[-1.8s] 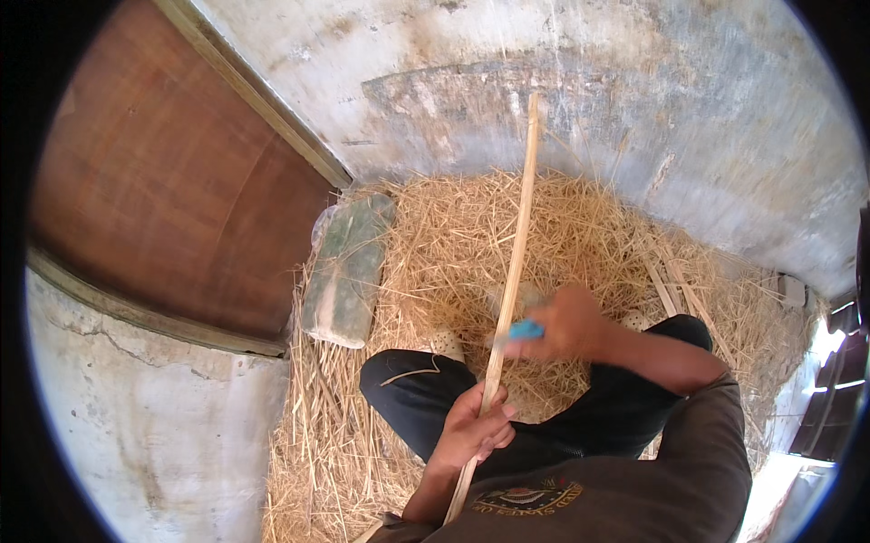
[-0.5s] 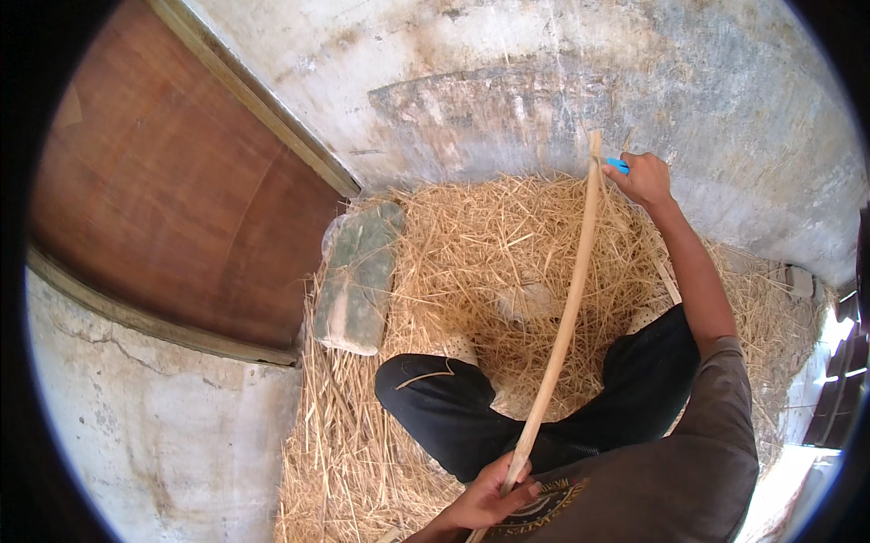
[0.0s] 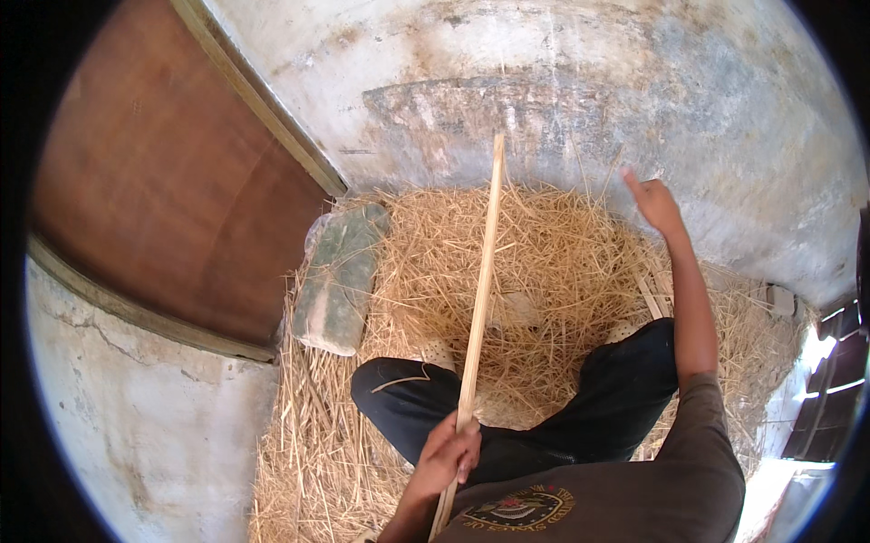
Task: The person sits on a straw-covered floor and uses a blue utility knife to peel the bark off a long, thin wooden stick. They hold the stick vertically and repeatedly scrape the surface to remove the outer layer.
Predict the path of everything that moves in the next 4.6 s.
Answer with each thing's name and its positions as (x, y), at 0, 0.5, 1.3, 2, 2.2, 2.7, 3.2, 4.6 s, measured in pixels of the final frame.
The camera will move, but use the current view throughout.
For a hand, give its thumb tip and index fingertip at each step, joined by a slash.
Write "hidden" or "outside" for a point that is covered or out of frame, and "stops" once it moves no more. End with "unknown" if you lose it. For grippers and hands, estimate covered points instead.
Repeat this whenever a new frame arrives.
long thin wooden stick: (477, 333) (514, 325) (524, 345) (494, 312) (506, 320) (498, 325) (540, 336) (506, 320)
blue utility knife: (582, 209) (553, 253) (532, 297) (511, 336) (539, 259) (536, 258) (600, 164) (538, 256)
left hand: (474, 423)/(477, 431) (497, 431)/(500, 444) (493, 463)/(492, 474) (486, 398)/(497, 405) (495, 413)/(504, 418) (495, 430)/(496, 432) (508, 466)/(506, 468) (501, 411)/(503, 419)
right hand: (621, 174)/(641, 212) (532, 270)/(567, 261) (609, 206)/(630, 224) (504, 342)/(536, 320) (510, 290)/(546, 283) (519, 275)/(559, 261) (581, 167)/(609, 180) (519, 268)/(555, 270)

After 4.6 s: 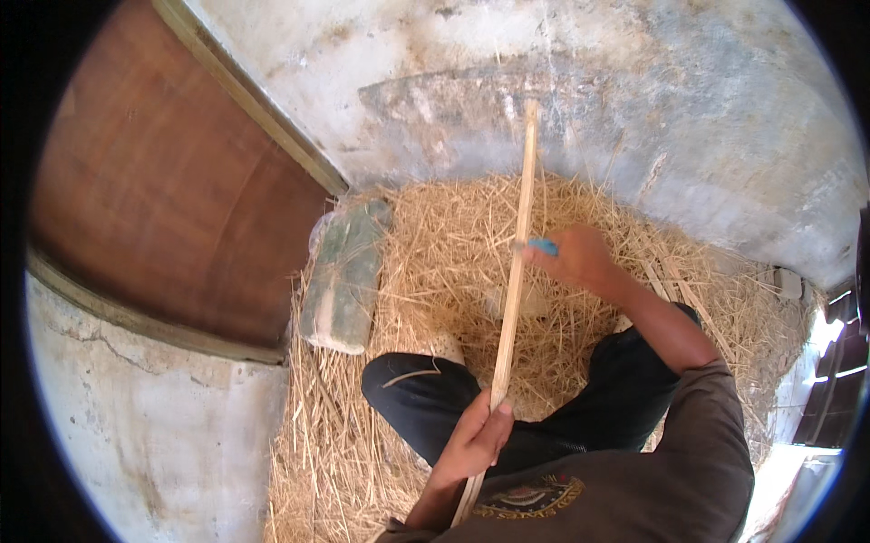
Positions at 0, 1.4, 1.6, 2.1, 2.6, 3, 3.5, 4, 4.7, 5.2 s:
long thin wooden stick: (511, 312) (499, 298) (508, 307) (507, 306) (511, 310) (551, 341) (471, 331) (489, 316) (500, 318) (520, 321)
blue utility knife: (541, 246) (524, 335) (531, 287) (522, 330) (540, 265) (602, 168) (575, 217) (507, 335) (522, 313) (562, 190)
left hand: (509, 405)/(512, 413) (501, 374)/(498, 381) (516, 391)/(503, 393) (513, 403)/(493, 399) (517, 426)/(493, 423) (521, 492)/(505, 485) (486, 407)/(481, 409) (504, 400)/(488, 399) (516, 426)/(495, 421) (520, 461)/(502, 450)
right hand: (522, 259)/(559, 259) (514, 360)/(548, 333) (517, 307)/(555, 295) (510, 349)/(543, 326) (523, 281)/(562, 269) (590, 168)/(613, 170) (550, 221)/(591, 238) (496, 357)/(532, 335) (509, 332)/(542, 309) (544, 198)/(574, 206)

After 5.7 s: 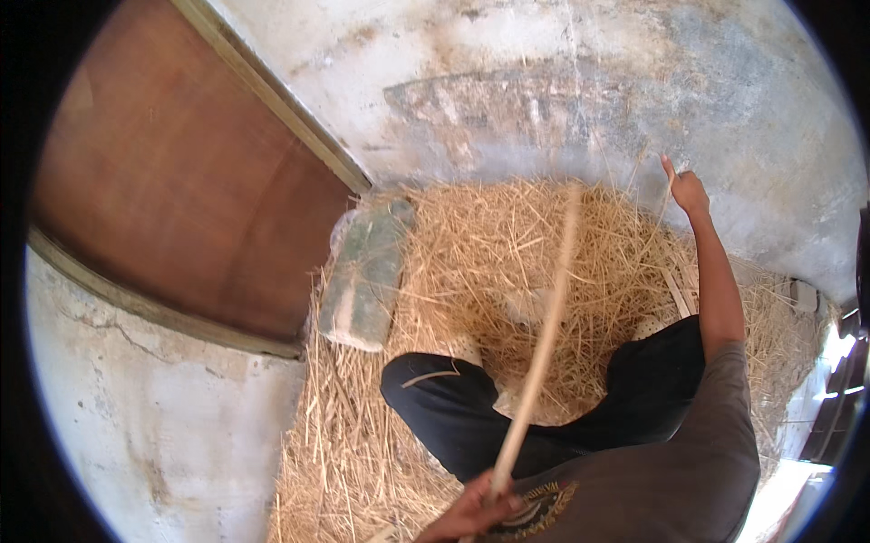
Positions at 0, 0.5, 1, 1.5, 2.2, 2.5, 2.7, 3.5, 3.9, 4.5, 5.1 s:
long thin wooden stick: (542, 356) (510, 312) (542, 325) (555, 334) (516, 302) (518, 304) (521, 305) (524, 308) (527, 324) (544, 335) (497, 334)
blue utility knife: (563, 263) (529, 347) (584, 217) (609, 190) (532, 350) (542, 313) (543, 313) (536, 341) (547, 318) (589, 202) (587, 230)
left hand: (519, 501)/(506, 491) (524, 405)/(512, 400) (543, 443)/(528, 432) (533, 491)/(517, 476) (527, 394)/(517, 392) (535, 411)/(516, 404) (533, 420)/(515, 405) (518, 433)/(498, 426) (522, 459)/(500, 451) (525, 492)/(505, 480) (505, 407)/(501, 411)
right hand: (657, 153)/(675, 179) (518, 363)/(552, 343) (564, 221)/(587, 231) (589, 183)/(609, 204) (524, 367)/(553, 342) (527, 335)/(559, 318) (529, 342)/(561, 314) (524, 364)/(556, 332) (534, 336)/(566, 320) (569, 204)/(601, 213) (560, 234)/(601, 248)

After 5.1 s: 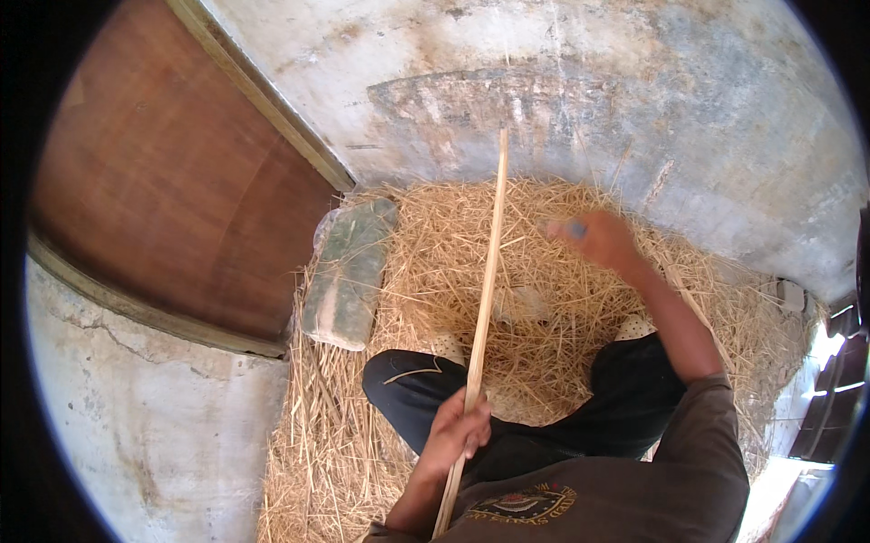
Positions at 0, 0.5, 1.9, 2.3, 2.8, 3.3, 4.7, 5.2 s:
long thin wooden stick: (481, 331) (490, 306) (531, 310) (540, 318) (569, 346) (504, 313) (503, 312) (532, 308)
blue utility knife: (575, 229) (514, 337) (571, 225) (599, 194) (569, 244) (530, 303) (545, 225) (583, 136)
left hand: (488, 405)/(484, 409) (505, 383)/(492, 378) (529, 430)/(509, 420) (528, 460)/(509, 445) (525, 481)/(521, 464) (506, 390)/(504, 395) (515, 442)/(495, 432) (522, 473)/(511, 454)
right hand: (548, 232)/(589, 248) (502, 360)/(538, 329) (549, 236)/(580, 244) (572, 193)/(601, 215) (632, 161)/(654, 197) (510, 334)/(547, 318) (528, 233)/(566, 235) (576, 128)/(605, 146)

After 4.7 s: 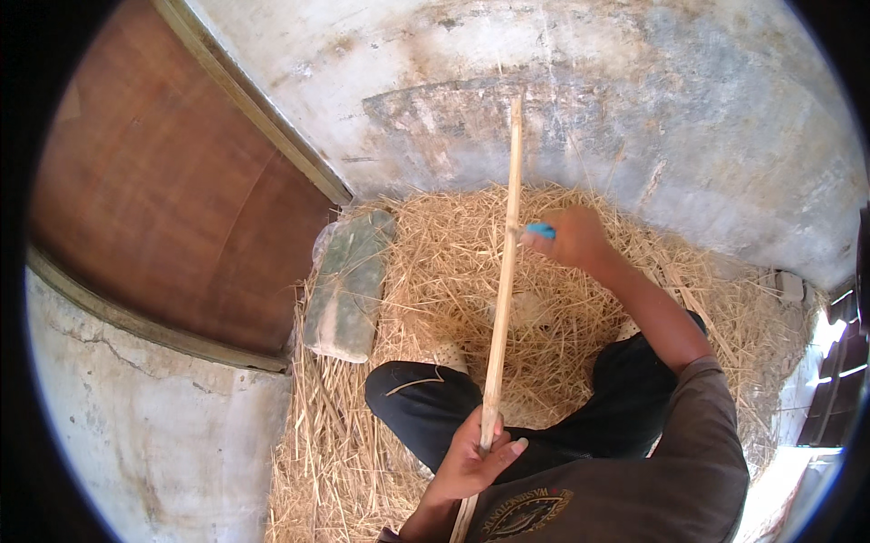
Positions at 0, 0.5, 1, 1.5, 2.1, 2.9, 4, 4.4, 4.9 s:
long thin wooden stick: (502, 318) (530, 313) (488, 315) (493, 318) (502, 326) (504, 328) (492, 325) (539, 330) (489, 326)
blue utility knife: (538, 231) (571, 141) (547, 284) (513, 339) (535, 247) (621, 185) (524, 265) (587, 156) (575, 234)
left hand: (521, 445)/(501, 436) (530, 476)/(518, 457) (507, 412)/(495, 412) (521, 423)/(502, 413) (521, 458)/(503, 440) (518, 455)/(500, 446) (525, 432)/(502, 414) (540, 473)/(522, 454) (505, 428)/(500, 412)
right hand: (521, 240)/(560, 240) (564, 134)/(593, 150) (530, 296)/(569, 292) (502, 363)/(538, 336) (520, 261)/(558, 259) (601, 173)/(627, 201) (509, 280)/(547, 264) (564, 157)/(596, 175) (555, 241)/(591, 253)

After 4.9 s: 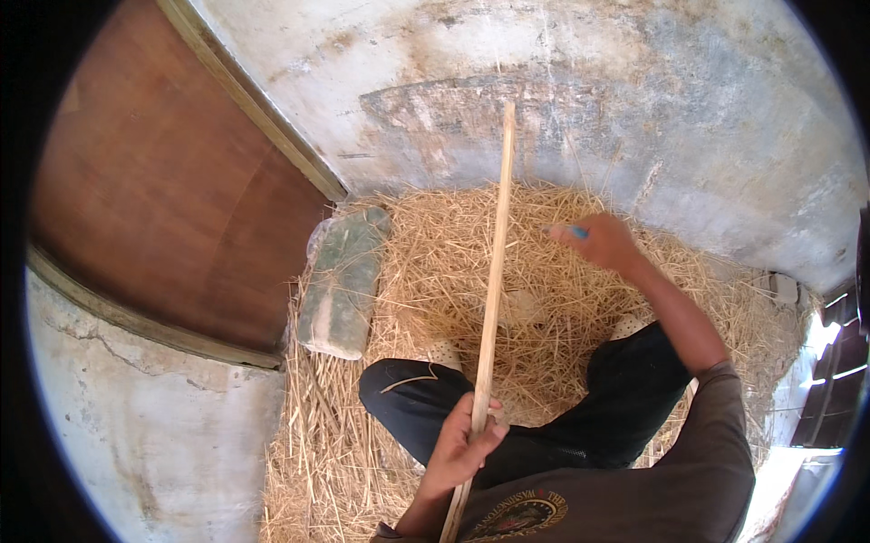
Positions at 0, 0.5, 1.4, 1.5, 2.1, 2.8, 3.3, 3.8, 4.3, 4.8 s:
long thin wooden stick: (491, 320) (495, 325) (547, 339) (546, 340) (494, 336) (502, 316) (496, 311) (511, 318) (584, 336) (511, 307)
blue utility knife: (578, 232) (516, 324) (598, 159) (598, 167) (678, 206) (530, 292) (529, 292) (543, 246) (647, 163) (549, 308)
left hand: (505, 423)/(499, 408) (497, 406)/(497, 405) (522, 453)/(516, 447) (523, 455)/(520, 450) (478, 495)/(473, 474) (503, 407)/(497, 378) (499, 408)/(488, 378) (510, 419)/(504, 389) (526, 482)/(529, 453) (502, 393)/(507, 364)
right hand: (558, 239)/(593, 252) (505, 345)/(541, 319) (564, 175)/(598, 193) (579, 162)/(610, 182) (663, 193)/(682, 218) (513, 326)/(548, 310) (513, 318)/(550, 291) (524, 266)/(563, 257) (630, 154)/(649, 178) (540, 319)/(577, 303)

